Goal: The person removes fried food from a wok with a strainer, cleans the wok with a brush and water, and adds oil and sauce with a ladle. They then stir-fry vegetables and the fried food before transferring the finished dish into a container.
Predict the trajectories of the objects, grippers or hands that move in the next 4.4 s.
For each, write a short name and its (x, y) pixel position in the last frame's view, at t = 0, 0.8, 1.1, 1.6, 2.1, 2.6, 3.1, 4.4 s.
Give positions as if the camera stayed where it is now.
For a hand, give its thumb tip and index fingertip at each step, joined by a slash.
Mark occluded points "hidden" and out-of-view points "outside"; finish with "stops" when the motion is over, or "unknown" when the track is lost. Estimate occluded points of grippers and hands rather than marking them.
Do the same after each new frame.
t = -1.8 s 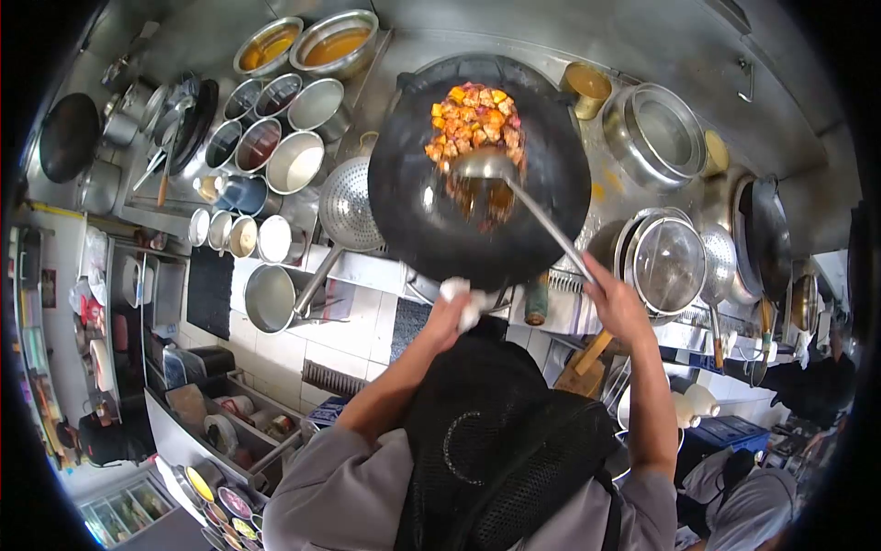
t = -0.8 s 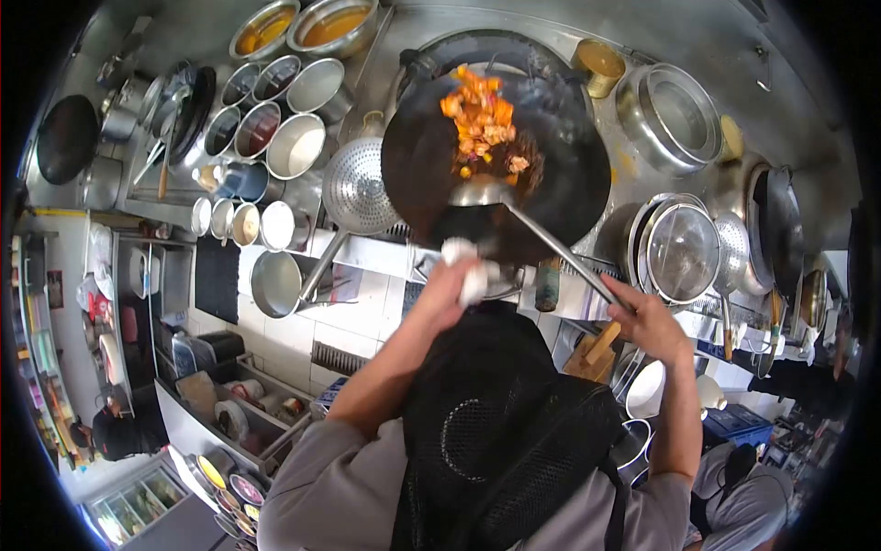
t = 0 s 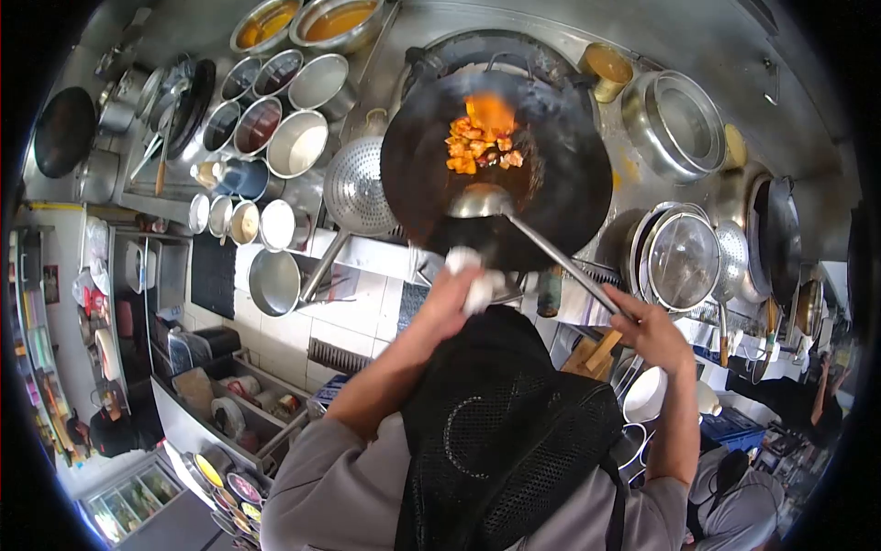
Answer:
black wok: (496, 171) (498, 156) (489, 180) (491, 174) (486, 159) (475, 181) (478, 174) (494, 113)
long steel ladle: (545, 245) (549, 227) (575, 272) (537, 243) (553, 208) (547, 266) (529, 207) (625, 165)
white cloth: (472, 277) (470, 263) (459, 289) (462, 283) (477, 250) (450, 285) (450, 294) (476, 205)
orange stir-fried meat and vegetables: (483, 135) (485, 123) (482, 155) (481, 126) (480, 145) (475, 150) (483, 102) (502, 129)
left hand: (479, 263)/(483, 257) (481, 246)/(483, 238) (472, 264)/(476, 260) (469, 266)/(471, 258) (481, 242)/(485, 241) (459, 272)/(465, 266) (462, 281)/(465, 265) (487, 189)/(486, 189)
right hand: (615, 312)/(610, 279) (602, 301)/(603, 268) (658, 335)/(649, 302) (597, 319)/(597, 284) (616, 284)/(615, 251) (624, 350)/(619, 315) (569, 293)/(575, 262) (683, 234)/(676, 202)

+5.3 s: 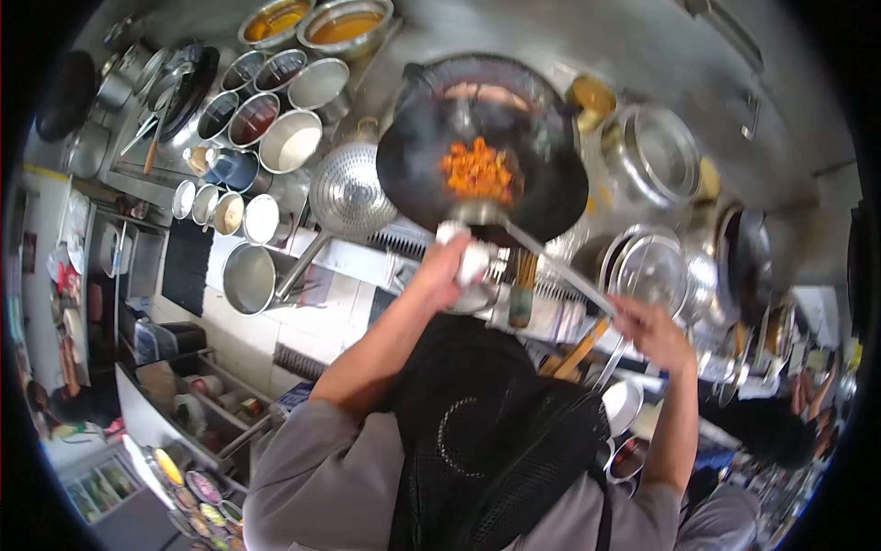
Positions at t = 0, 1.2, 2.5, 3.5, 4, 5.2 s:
black wok: (482, 174) (468, 122) (477, 125) (482, 158) (483, 174) (481, 184)
long steel ladle: (548, 256) (353, 122) (456, 141) (567, 217) (538, 212) (538, 255)
white cloth: (465, 252) hidden (456, 211) (466, 248) (456, 289) (454, 283)
orange stir-fried meat and vegetables: (478, 172) (468, 134) (468, 134) (481, 172) (485, 119) (470, 170)
left hand: (471, 236)/(474, 236) (466, 201)/(469, 194) (467, 201)/(468, 198) (472, 234)/(476, 233) (465, 279)/(465, 271) (460, 275)/(465, 271)
right hand: (615, 318)/(610, 293) (375, 161)/(382, 139) (477, 184)/(479, 166) (608, 285)/(610, 256) (580, 284)/(579, 258) (611, 326)/(601, 296)

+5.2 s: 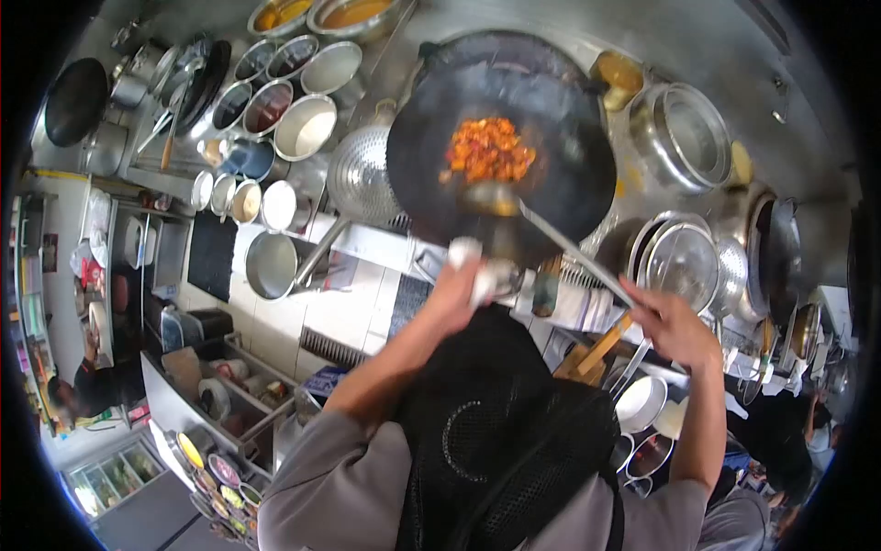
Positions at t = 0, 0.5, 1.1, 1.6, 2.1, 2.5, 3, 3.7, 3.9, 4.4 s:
black wok: (501, 165) (500, 156) (504, 149) (503, 116) (502, 107) (503, 113) (500, 107) (509, 137) (499, 170) (493, 170)
long steel ladle: (562, 242) (544, 213) (563, 213) (553, 197) (454, 46) (359, 14) (474, 59) (550, 203) (547, 241) (551, 234)
white cloth: (474, 270) (470, 289) (486, 235) (478, 207) (493, 201) (510, 207) (492, 199) (491, 243) (467, 296) (458, 290)
orange stir-fried meat and vegetables: (489, 150) (500, 94) (496, 143) (483, 136) (495, 121) (498, 123) (496, 121) (503, 128) (502, 102) (494, 92)
left hand: (480, 262)/(485, 257) (479, 275)/(482, 266) (490, 224)/(494, 228) (486, 192)/(485, 189) (500, 193)/(491, 192) (509, 196)/(503, 199) (501, 189)/(501, 187) (497, 229)/(501, 227) (480, 274)/(483, 263) (475, 265)/(478, 254)
right hand: (637, 322)/(628, 288) (593, 291)/(592, 261) (620, 281)/(614, 248) (584, 306)/(594, 274) (488, 105)/(493, 81) (381, 20)/(382, 10) (525, 114)/(525, 88) (593, 278)/(591, 249) (600, 318)/(598, 287) (610, 303)/(606, 274)

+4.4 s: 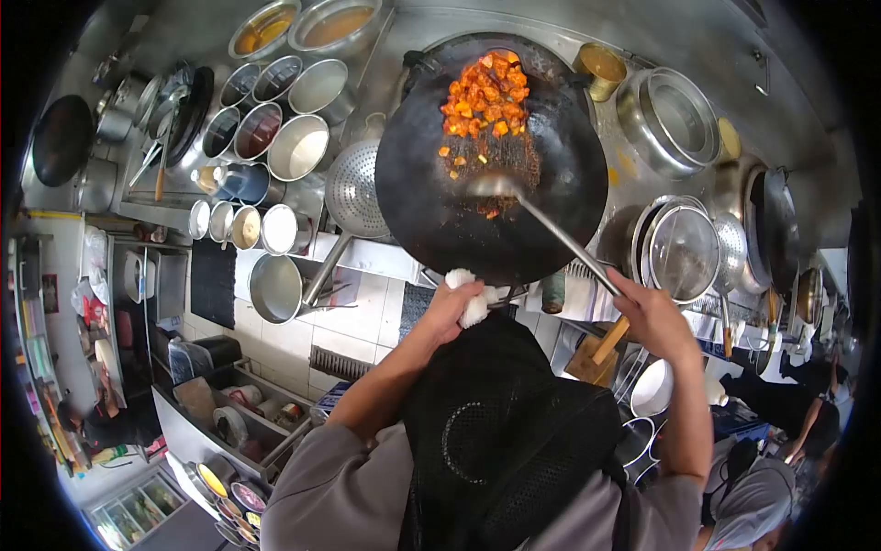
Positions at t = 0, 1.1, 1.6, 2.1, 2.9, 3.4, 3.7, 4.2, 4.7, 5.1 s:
black wok: (491, 174) (490, 105) (475, 159) (460, 127) (472, 132) (464, 148) (470, 158) (481, 126) (476, 137) (474, 151)
long steel ladle: (556, 231) (583, 144) (495, 208) (521, 245) (503, 210) (544, 229) (557, 217) (555, 240) (539, 175) (544, 210)
white cloth: (469, 295) (476, 256) (451, 259) (432, 228) (426, 244) (438, 247) (444, 261) (433, 252) (437, 255) (446, 258)
orange stir-fried meat and vegetables: (486, 96) (480, 69) (457, 138) (467, 137) (463, 110) (495, 123) (502, 114) (477, 154) (489, 52) (506, 83)
left hand: (483, 269)/(485, 258) (481, 238)/(470, 216) (459, 235)/(463, 233) (438, 218)/(437, 202) (439, 234)/(441, 224) (447, 223)/(452, 221) (452, 237)/(456, 235) (439, 249)/(424, 223) (441, 248)/(438, 225) (455, 245)/(458, 244)
right hand: (620, 292)/(613, 264) (583, 217)/(600, 187) (520, 226)/(500, 224) (540, 274)/(535, 264) (514, 277)/(517, 245) (558, 280)/(555, 256) (581, 274)/(573, 252) (582, 266)/(577, 265) (561, 284)/(561, 237) (557, 305)/(556, 259)

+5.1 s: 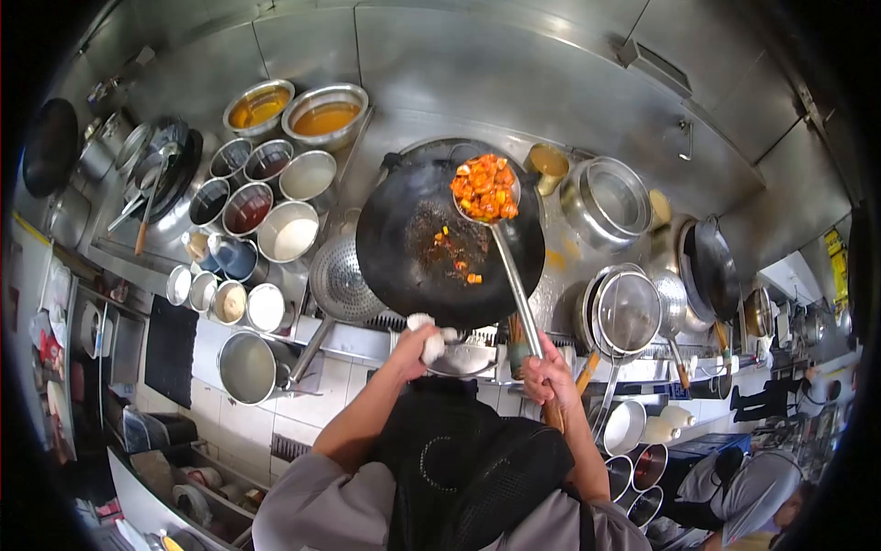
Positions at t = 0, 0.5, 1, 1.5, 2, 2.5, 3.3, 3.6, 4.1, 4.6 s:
black wok: (450, 245) (457, 244) (445, 214) (451, 224) (444, 236) (446, 231) (445, 224) (443, 229) (445, 208) (456, 214)
long steel ladle: (516, 287) (525, 291) (530, 323) (514, 242) (506, 266) (519, 319) (530, 245) (518, 311) (522, 315) (536, 246)
white cloth: (428, 337) (429, 312) (421, 328) (417, 334) (420, 335) (418, 324) (411, 324) (415, 318) stops
orange stir-fried meat and vegetables: (486, 189) (488, 206) (478, 264) (460, 155) (471, 174) (482, 245) (486, 142) (473, 234) (464, 256) (467, 143)
left hand: (436, 326)/(438, 324) (437, 299)/(439, 299) (426, 320)/(410, 297) (422, 327)/(405, 302) (428, 323)/(430, 317) (424, 314)/(424, 305) (413, 314)/(409, 299) (423, 307)/(424, 299) (415, 310)/(399, 286) (421, 310)/(405, 286)
right hand: (534, 357)/(527, 324) (549, 353)/(543, 322) (554, 352)/(546, 340) (556, 321)/(540, 289) (527, 337)/(521, 305) (532, 359)/(528, 335) (561, 341)/(552, 299) (543, 362)/(537, 330) (540, 346)/(533, 331) (580, 332)/(558, 293)

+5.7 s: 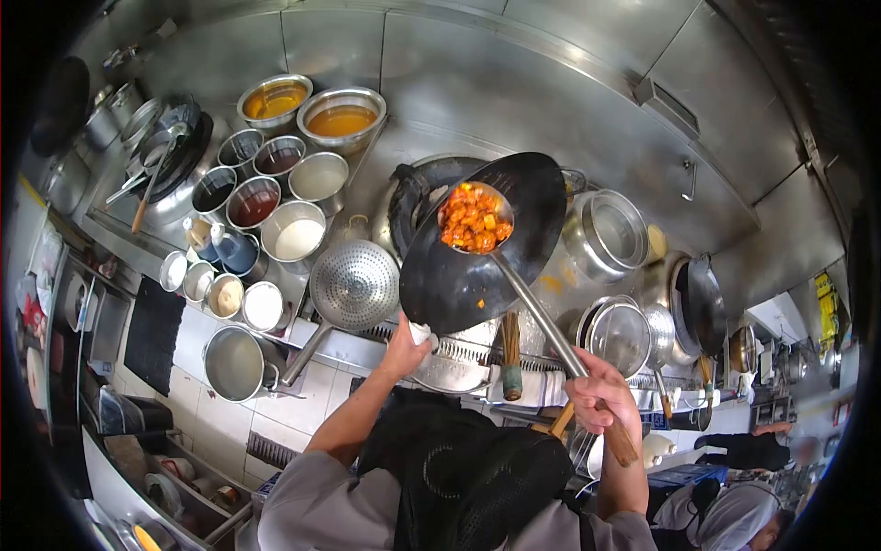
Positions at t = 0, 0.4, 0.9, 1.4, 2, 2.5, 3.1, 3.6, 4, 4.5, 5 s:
black wok: (482, 244) (458, 246) (463, 275) (453, 240) (458, 241) (469, 235) (475, 237) (475, 237) (475, 237) (475, 237) (473, 230)
long steel ladle: (537, 310) (549, 294) (555, 318) (528, 345) (540, 289) (531, 316) (541, 327) (548, 302) (524, 333) (535, 326) (528, 328)
white cloth: (421, 336) (425, 332) (429, 362) (405, 351) (403, 343) (433, 308) (354, 355) (358, 344) (361, 338) (420, 310) (438, 318)
orange stir-fried meat and vegetables: (475, 219) (508, 190) (520, 223) (482, 279) (475, 185) (497, 223) (512, 249) (514, 208) (494, 261) (511, 251) (494, 264)
left hand: (426, 337)/(412, 303) (431, 323)/(432, 318) (441, 341)/(441, 337) (411, 345)/(398, 321) (408, 337)/(397, 306) (442, 296)/(444, 296) (364, 349)/(350, 334) (363, 345)/(342, 325) (365, 344)/(345, 328) (413, 290)/(426, 295) (442, 311)/(437, 298)
right hand: (579, 378)/(559, 345) (581, 368)/(565, 332) (574, 378)/(565, 349) (548, 375)/(539, 359) (580, 363)/(563, 327) (549, 366)/(541, 337) (552, 362)/(547, 342) (566, 355)/(558, 328) (535, 358)/(531, 346) (547, 363)/(543, 343) (539, 353)/(534, 342)

